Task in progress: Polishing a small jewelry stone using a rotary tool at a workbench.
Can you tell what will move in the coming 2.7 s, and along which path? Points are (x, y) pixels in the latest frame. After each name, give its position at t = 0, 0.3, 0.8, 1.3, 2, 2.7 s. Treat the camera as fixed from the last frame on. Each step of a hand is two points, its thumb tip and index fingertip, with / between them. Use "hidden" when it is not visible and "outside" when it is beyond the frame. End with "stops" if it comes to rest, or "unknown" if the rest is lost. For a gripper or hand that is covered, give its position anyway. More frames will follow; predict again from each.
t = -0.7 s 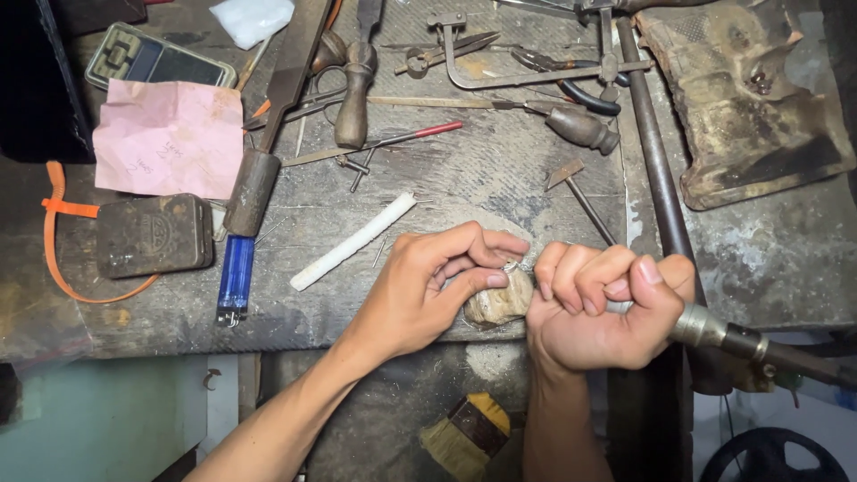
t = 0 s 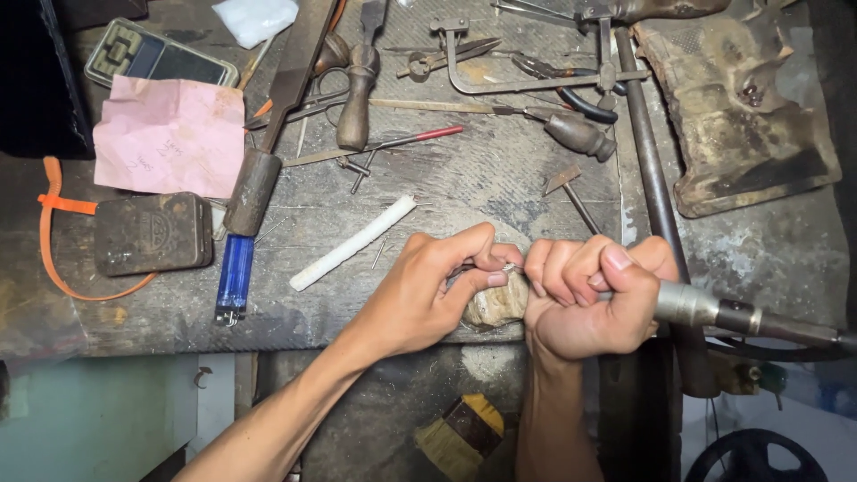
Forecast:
silver rotary tool handpiece: (680, 304) (679, 295) (677, 294) (681, 305) (818, 399) (673, 384)
left hand: (501, 268)/(465, 272) (500, 269)/(467, 273) (496, 271)/(468, 275) (499, 270)/(474, 278) (495, 271)/(489, 271) (489, 260)/(507, 261)
right hand: (610, 255)/(613, 287) (610, 251)/(616, 281) (604, 250)/(604, 284) (613, 258)/(614, 290) (751, 343)/(716, 375) (842, 436)/(813, 452)

